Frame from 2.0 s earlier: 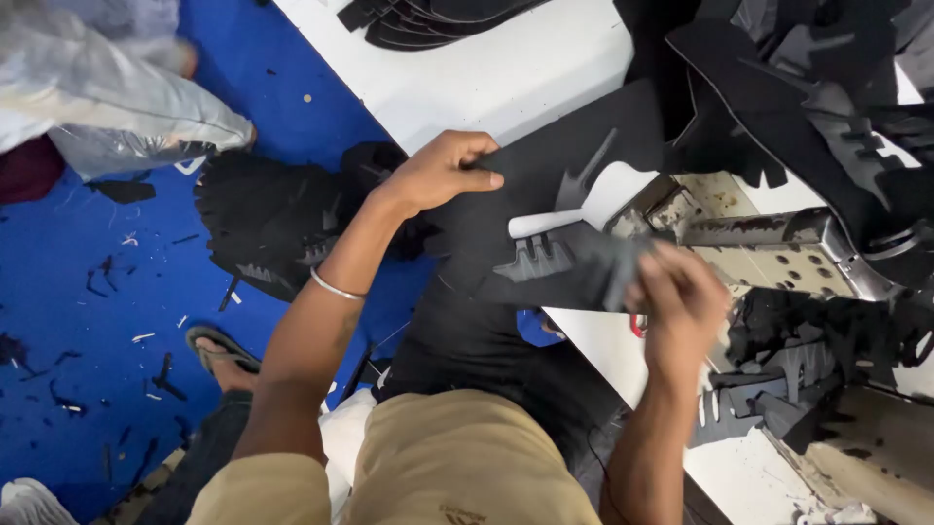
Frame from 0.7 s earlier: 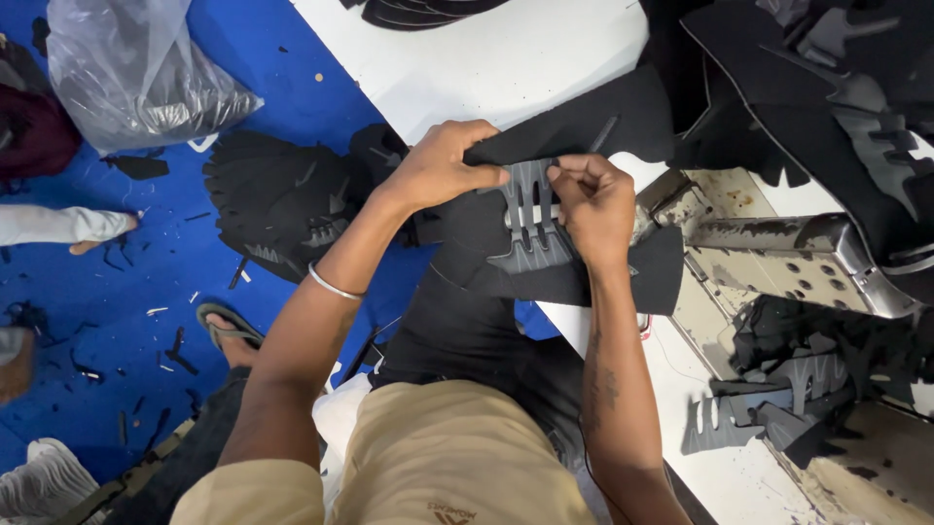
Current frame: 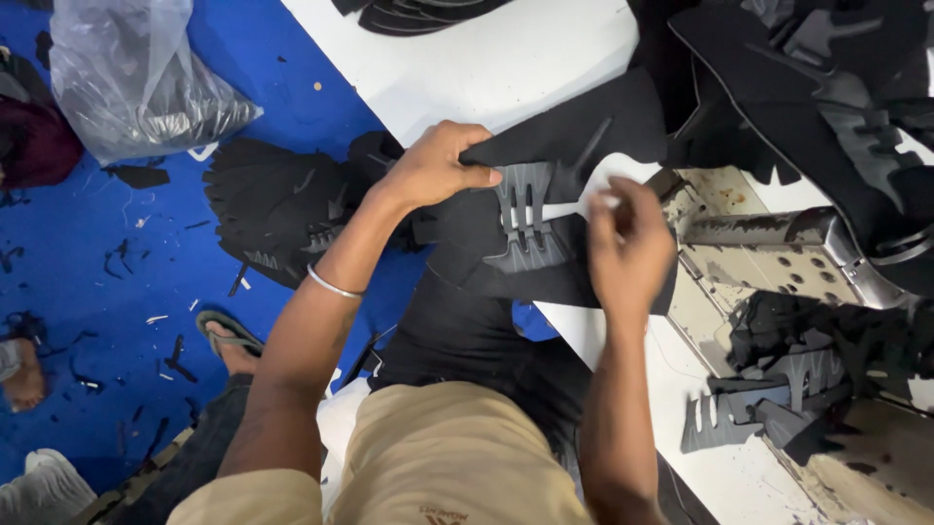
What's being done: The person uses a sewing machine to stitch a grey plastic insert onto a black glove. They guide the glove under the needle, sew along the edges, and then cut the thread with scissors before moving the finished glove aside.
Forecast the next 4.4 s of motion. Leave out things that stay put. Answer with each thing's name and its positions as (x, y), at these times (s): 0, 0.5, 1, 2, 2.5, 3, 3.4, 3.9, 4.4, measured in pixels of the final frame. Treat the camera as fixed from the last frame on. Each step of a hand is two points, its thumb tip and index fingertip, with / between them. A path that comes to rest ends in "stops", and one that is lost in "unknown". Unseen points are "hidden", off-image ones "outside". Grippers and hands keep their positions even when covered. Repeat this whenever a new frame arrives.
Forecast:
black fabric panel: (537, 182) (544, 189) (627, 340) (683, 391) (683, 365) (741, 342) (772, 280) (747, 233) (738, 207)
grey slotted plastic insert: (524, 193) (525, 195) (607, 384) (618, 415) (615, 382) (646, 356) (710, 279) (752, 227) (785, 212)
red thread snips: (652, 320) (666, 322) (656, 314) (637, 298) stops
left hand: (497, 178)/(494, 157) (495, 183)/(487, 166) (576, 361)/(591, 322) (614, 398)/(619, 364) (652, 376)/(694, 314) (680, 347)/(702, 341) (773, 259)/(781, 263) (816, 206)/(826, 210) (838, 186)/(849, 179)
right hand: (593, 196)/(607, 177) (668, 333)/(679, 334) (659, 398)/(757, 341) (632, 433)/(693, 398) (623, 398)/(688, 369) (658, 384)/(732, 359) (719, 310)/(804, 282) (769, 257)/(858, 238) (808, 241)/(895, 227)

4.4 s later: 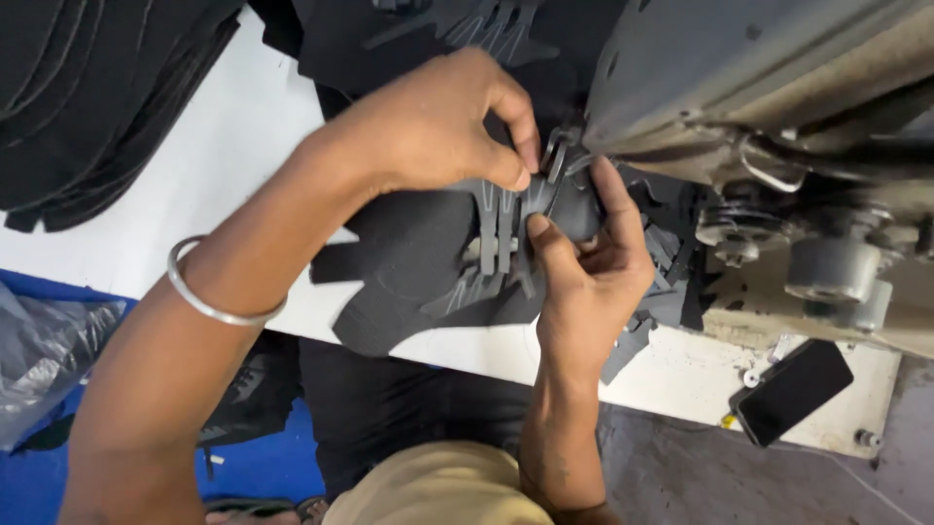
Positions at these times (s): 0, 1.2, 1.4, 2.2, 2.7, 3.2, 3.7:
black fabric panel: (467, 233) (490, 153) (488, 151) (457, 164) (451, 233) (452, 195) (454, 188)
grey slotted plastic insert: (504, 211) (522, 171) (523, 173) (501, 180) (507, 199) (516, 176) (518, 163)
left hand: (514, 177)/(526, 158) (533, 246)/(541, 218) (530, 225)/(546, 200) (525, 248)/(534, 227) (535, 209)/(538, 128) (533, 167)/(534, 129) (542, 147)/(555, 122)
right hand: (538, 220)/(596, 159) (549, 248)/(547, 234) (597, 228)/(620, 190) (572, 224)/(593, 177) (546, 227)/(589, 180) (562, 188)/(609, 159) (570, 209)/(643, 172)

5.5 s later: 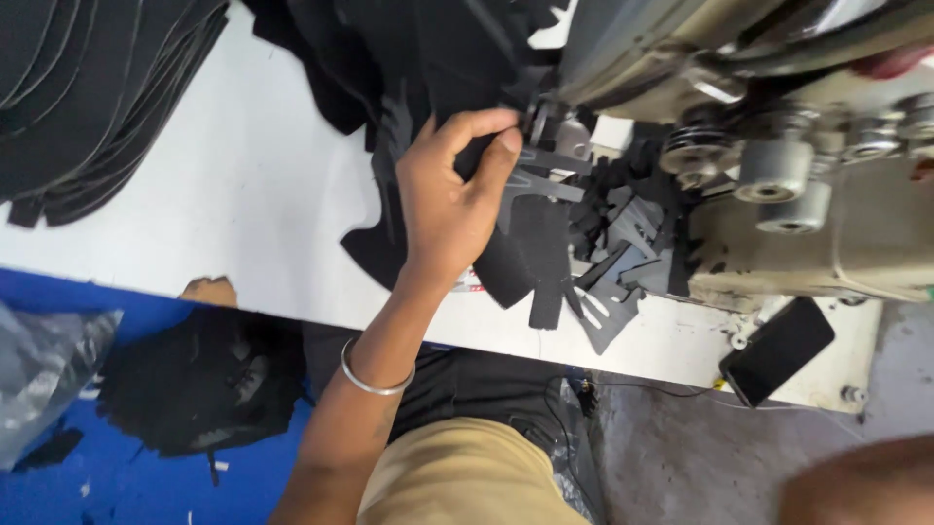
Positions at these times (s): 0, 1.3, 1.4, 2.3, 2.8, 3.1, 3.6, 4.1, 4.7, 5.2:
black fabric panel: (489, 175) (395, 102) (388, 96) (584, 176) (556, 184) (554, 184) (534, 170) (528, 208) (530, 227) (537, 222)
grey slotted plastic insert: (528, 172) (361, 174) (363, 173) (591, 158) (561, 154) (567, 153) (546, 165) (544, 164) (542, 180) (545, 166)
red thread snips: (470, 286) (414, 159) (414, 144) (423, 206) stops
left hand: (515, 136)/(510, 121) (357, 154)/(331, 167) (353, 150)/(328, 165) (551, 138)/(573, 54) (547, 144)/(534, 120) (547, 134)/(544, 97) (530, 121)/(535, 37) (533, 168)/(517, 104) (536, 173)/(519, 111) (543, 164)/(525, 107)

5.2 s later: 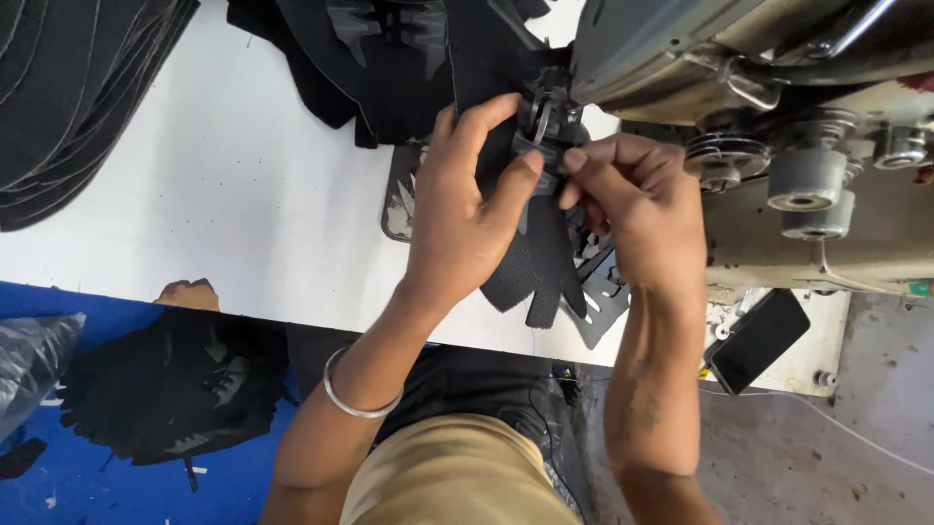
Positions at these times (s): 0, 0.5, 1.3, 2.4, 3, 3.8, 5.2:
black fabric panel: (533, 219) (536, 220) (537, 213) (473, 177) (445, 101) (460, 118) (552, 187)
grey slotted plastic insert: (540, 160) (544, 163) (544, 157) (511, 142) (492, 100) (507, 118) (535, 156)
left hand: (538, 159)/(519, 99) (549, 150)/(516, 103) (552, 146)/(517, 96) (510, 103)/(523, 20) (516, 96)/(538, 69) (530, 94)/(522, 70) (525, 133)/(524, 87)
right hand: (577, 153)/(568, 170) (589, 149)/(586, 167) (618, 138)/(602, 151) (543, 146)/(569, 114) (527, 119)/(591, 86) (464, 245)/(538, 190) (588, 233)/(637, 175)

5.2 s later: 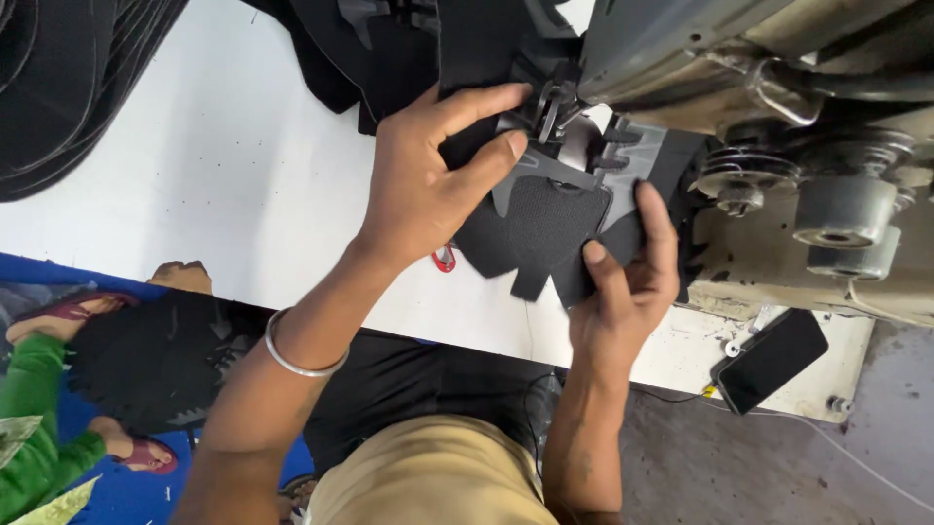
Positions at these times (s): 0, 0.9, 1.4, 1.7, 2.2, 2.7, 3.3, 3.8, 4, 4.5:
black fabric panel: (547, 197) (551, 201) (500, 154) (483, 136) (475, 143) (508, 151) (529, 197) (539, 214) (542, 214) (546, 203)
left hand: (519, 138)/(520, 88) (513, 149)/(524, 120) (513, 161)/(520, 139) (519, 170)/(520, 149) (523, 173)/(522, 147) (504, 134)/(481, 113) (528, 165)/(507, 101) (539, 167)/(519, 107) (540, 167)/(520, 104) (557, 194)/(519, 105)
right hand: (585, 247)/(641, 187) (600, 243)/(666, 175) (557, 199)/(565, 155) (553, 188)/(566, 147) (557, 172)/(571, 140) (556, 185)/(574, 140) (590, 214)/(591, 173) (569, 166)/(589, 167) (593, 165)/(601, 161) (590, 162)/(584, 177)

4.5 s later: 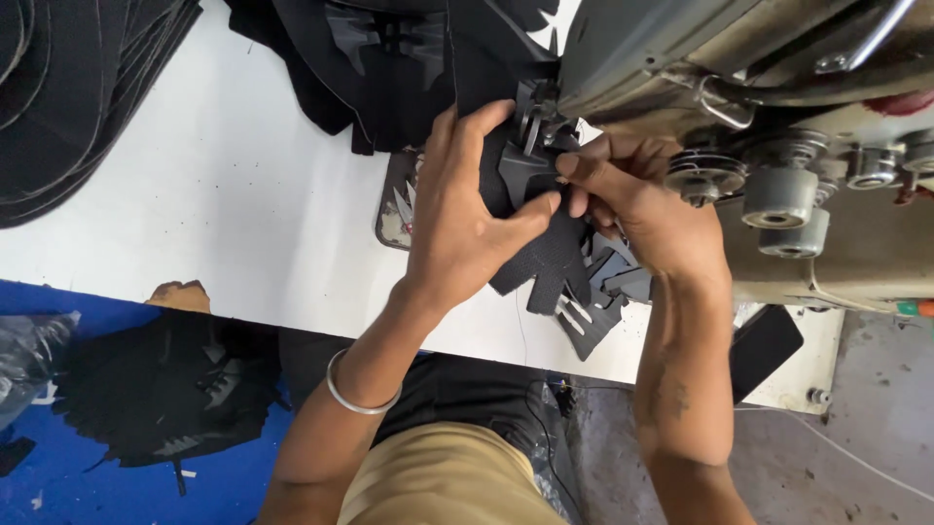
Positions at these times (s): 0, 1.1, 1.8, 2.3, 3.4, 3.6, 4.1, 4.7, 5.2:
black fabric panel: (533, 197) (540, 205) (514, 205) (522, 204) (472, 173) (460, 162) (448, 138) (480, 173) (516, 204)
grey slotted plastic insert: (525, 163) (508, 151) (500, 148) (503, 147) (497, 121) (512, 128) (512, 126) (524, 131) (505, 134)
left hand: (542, 188)/(505, 108) (522, 156)/(494, 100) (524, 159)/(494, 92) (529, 157)/(497, 91) (498, 136)/(516, 66) (490, 130)/(527, 84) (498, 126)/(530, 98) (492, 131)/(522, 108) (498, 151)/(501, 107)
right hand: (570, 159)/(566, 172) (598, 225)/(640, 182) (589, 151)/(609, 116) (560, 164)/(563, 129) (526, 164)/(553, 105) (517, 164)/(564, 112) (520, 173)/(591, 134) (507, 271)/(586, 216) (553, 262)/(612, 199)

